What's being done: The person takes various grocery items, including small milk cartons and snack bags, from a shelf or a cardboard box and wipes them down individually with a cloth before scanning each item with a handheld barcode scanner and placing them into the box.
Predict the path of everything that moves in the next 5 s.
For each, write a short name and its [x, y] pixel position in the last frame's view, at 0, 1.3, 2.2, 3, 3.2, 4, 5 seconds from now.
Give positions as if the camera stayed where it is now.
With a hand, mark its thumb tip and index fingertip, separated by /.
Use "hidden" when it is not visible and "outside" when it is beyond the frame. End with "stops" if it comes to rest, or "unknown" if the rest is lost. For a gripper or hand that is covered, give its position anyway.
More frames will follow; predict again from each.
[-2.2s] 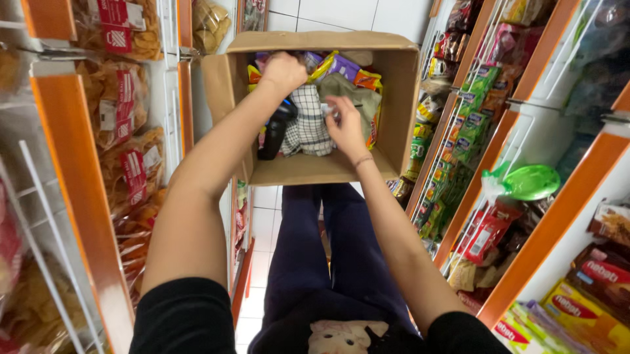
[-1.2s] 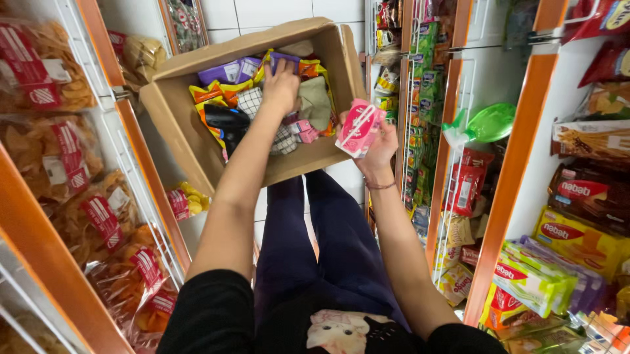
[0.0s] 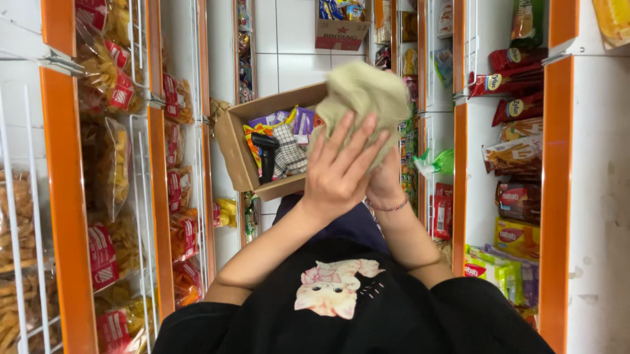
pink Ultra Milk carton: hidden [390, 90] [345, 139] [373, 102] [358, 118] [348, 143] [336, 128]
olive green cloth: [362, 103] [341, 148] [346, 123] [324, 132] [322, 137] [315, 123] [315, 123]
white checkered cloth: [288, 150] [288, 150] [288, 150] [288, 150] [288, 150] [280, 141] [317, 155]
left hand: [375, 155]/[382, 125] [325, 149]/[325, 126] [350, 154]/[322, 111] [317, 130]/[317, 121] [315, 125]/[317, 120] [287, 144]/[286, 125] [337, 172]/[335, 147]
right hand: [385, 123]/[367, 97] [397, 95]/[407, 56] [351, 127]/[345, 97] [384, 96]/[366, 86] [377, 113]/[355, 109] [342, 144]/[343, 137] [356, 119]/[340, 93]

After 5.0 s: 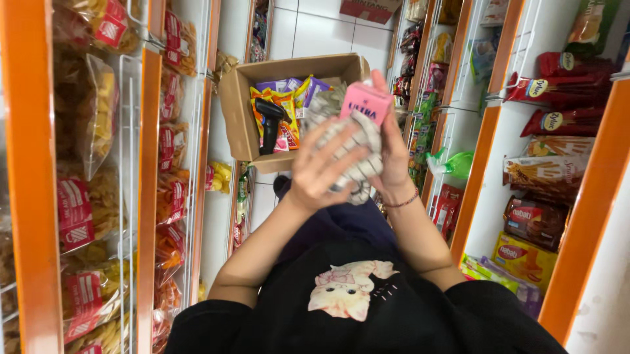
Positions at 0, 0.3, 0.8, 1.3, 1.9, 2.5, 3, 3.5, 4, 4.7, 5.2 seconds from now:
pink Ultra Milk carton: [364, 114] [355, 113] [358, 130] [349, 127] [336, 161] [388, 120] [361, 109] [343, 110] [328, 104] [312, 83] [321, 92]
white checkered cloth: [345, 148] [344, 158] [327, 170] [300, 170] [310, 192] [339, 181] [308, 122] [294, 123] stops
black handheld barcode scanner: [270, 122] [270, 122] [270, 122] [270, 122] [270, 122] [270, 122] [270, 122] [268, 115] [262, 102] [292, 143] [272, 115]
left hand: [357, 166]/[363, 138] [362, 189]/[370, 161] [344, 168]/[325, 131] [307, 180]/[315, 150] [333, 183]/[305, 106] [343, 174]/[349, 136] [307, 110]/[296, 94] [278, 127]/[254, 119] [280, 111]/[267, 113] [310, 172]/[297, 145] [282, 137]/[261, 117]
right hand: [393, 109]/[376, 73] [378, 122]/[364, 75] [364, 138]/[345, 103] [348, 140]/[357, 105] [364, 155]/[342, 126] [427, 112]/[357, 92] [369, 100]/[354, 92] [346, 96]/[337, 100] [329, 90]/[322, 92] [323, 68]/[302, 77] [331, 79]/[319, 81]

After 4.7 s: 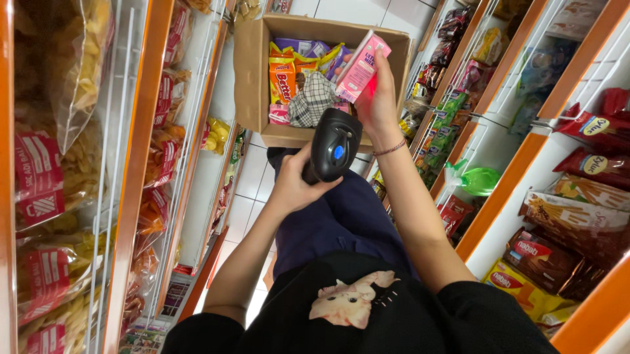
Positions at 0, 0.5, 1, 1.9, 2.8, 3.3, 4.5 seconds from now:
pink Ultra Milk carton: [362, 67] [367, 78] [348, 89] outside outside outside outside
black handheld barcode scanner: [333, 146] [296, 86] [296, 81] hidden hidden hidden hidden
left hand: [341, 177]/[331, 142] [301, 114]/[281, 84] [305, 96]/[295, 75] outside outside outside outside
right hand: [382, 51]/[351, 55] [384, 65]/[367, 63] [360, 101]/[353, 63] outside outside unknown

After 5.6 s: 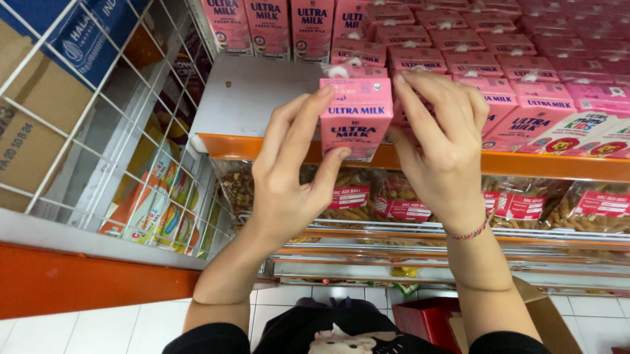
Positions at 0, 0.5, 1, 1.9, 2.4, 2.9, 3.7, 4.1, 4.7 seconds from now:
pink Ultra Milk carton: [355, 118] [271, 112] [310, 102] [302, 99] stops
left hand: [343, 147]/[323, 100] [282, 140]/[231, 91] [298, 128]/[277, 79] [306, 152]/[279, 118] [481, 269]/[492, 261] [572, 345]/[582, 342] outside outside outside
right hand: [392, 127]/[401, 84] [369, 131]/[376, 82] [371, 131]/[375, 93] [352, 135]/[365, 108] [478, 248]/[504, 239] outside outside outside outside

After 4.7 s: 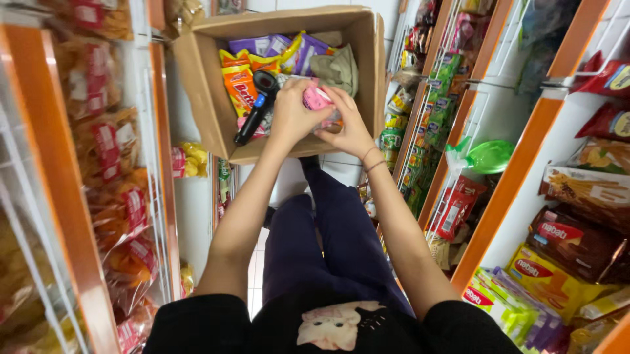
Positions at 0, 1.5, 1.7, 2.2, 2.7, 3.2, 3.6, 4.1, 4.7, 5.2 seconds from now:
pink Ultra Milk carton: [320, 101] outside outside outside outside outside outside outside outside outside
right hand: [319, 132]/[324, 90] outside outside outside outside outside outside outside outside outside

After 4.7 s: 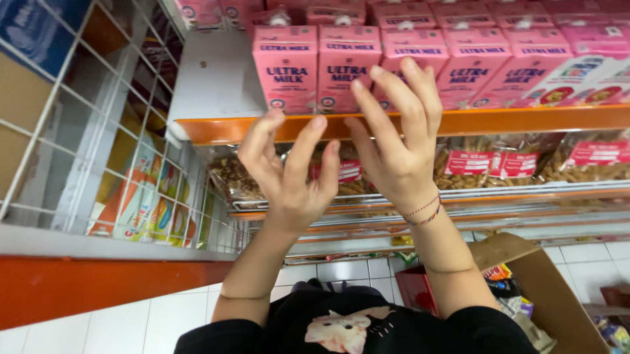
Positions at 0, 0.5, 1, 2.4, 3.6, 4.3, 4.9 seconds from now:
pink Ultra Milk carton: hidden hidden hidden [536, 327] outside outside outside
olive green cloth: [537, 334] [537, 334] [537, 334] [537, 334] outside outside outside
left hand: [331, 137]/[316, 118] [521, 234]/[536, 216] [628, 305]/outside [528, 327]/[531, 318] outside outside outside
right hand: [352, 114]/[354, 84] [534, 220]/[562, 209] outside [523, 332]/[528, 340] outside outside outside

